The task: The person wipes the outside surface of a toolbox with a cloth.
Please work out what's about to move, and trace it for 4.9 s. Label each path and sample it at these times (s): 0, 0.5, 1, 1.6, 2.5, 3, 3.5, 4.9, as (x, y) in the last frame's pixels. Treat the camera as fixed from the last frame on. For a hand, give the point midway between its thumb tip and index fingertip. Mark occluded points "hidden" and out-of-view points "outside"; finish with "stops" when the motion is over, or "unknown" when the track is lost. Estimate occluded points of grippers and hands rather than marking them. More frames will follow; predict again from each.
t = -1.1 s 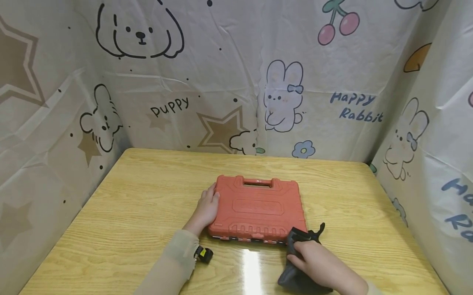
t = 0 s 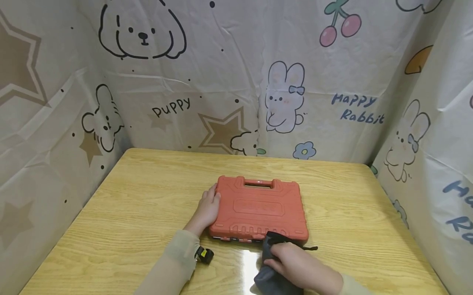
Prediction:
folded gray cloth: (279, 267) (263, 269) (246, 267) (227, 264) (225, 265) (231, 264) (234, 252) (257, 193)
right hand: (263, 261) (248, 264) (232, 260) (216, 256) (215, 257) (220, 258) (226, 237) (266, 181)

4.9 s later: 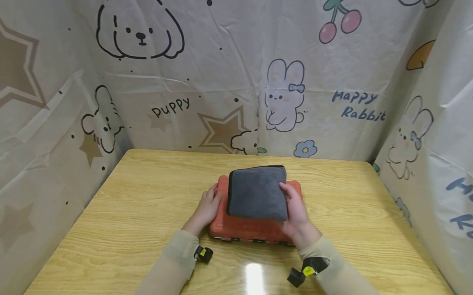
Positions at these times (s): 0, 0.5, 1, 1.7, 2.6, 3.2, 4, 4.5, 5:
folded gray cloth: (257, 193) (263, 192) (262, 196) (258, 195) (225, 185) (213, 185) (186, 171) (213, 178) (215, 180)
left hand: (214, 186) (217, 178) (237, 180) (237, 180) (206, 171) (196, 172) (182, 161) (210, 166) (213, 171)
right hand: (267, 180) (272, 180) (271, 183) (268, 184) (294, 177) (289, 185) stops

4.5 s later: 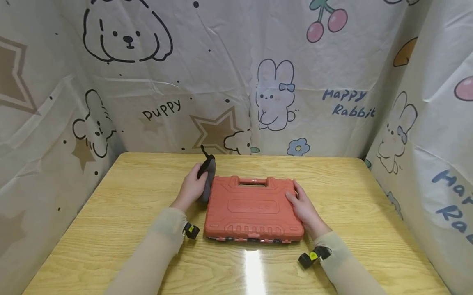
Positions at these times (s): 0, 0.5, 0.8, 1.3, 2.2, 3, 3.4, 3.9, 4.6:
folded gray cloth: (207, 179) (209, 181) (208, 184) (207, 193) (202, 213) (201, 222) (203, 218) (205, 208) (206, 195)
left hand: (204, 167) (206, 172) (205, 174) (205, 181) (201, 201) (201, 210) (202, 206) (204, 196) (204, 180)

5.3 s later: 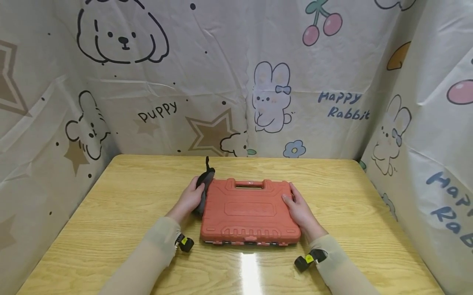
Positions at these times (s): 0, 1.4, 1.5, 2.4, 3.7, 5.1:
folded gray cloth: (203, 192) (210, 188) (213, 188) (240, 194) (250, 193) (289, 190)
left hand: (201, 178) (200, 174) (201, 173) (221, 177) (227, 176) (239, 174)

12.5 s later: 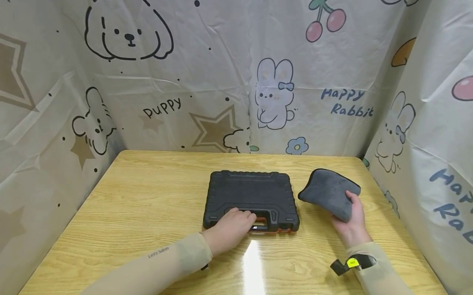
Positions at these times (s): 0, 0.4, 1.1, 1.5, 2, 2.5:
left hand: (246, 223) (246, 227) (219, 173) (204, 178) (208, 181) (209, 182)
right hand: (337, 187) (335, 187) (334, 187) (333, 187) (333, 188) (334, 175)

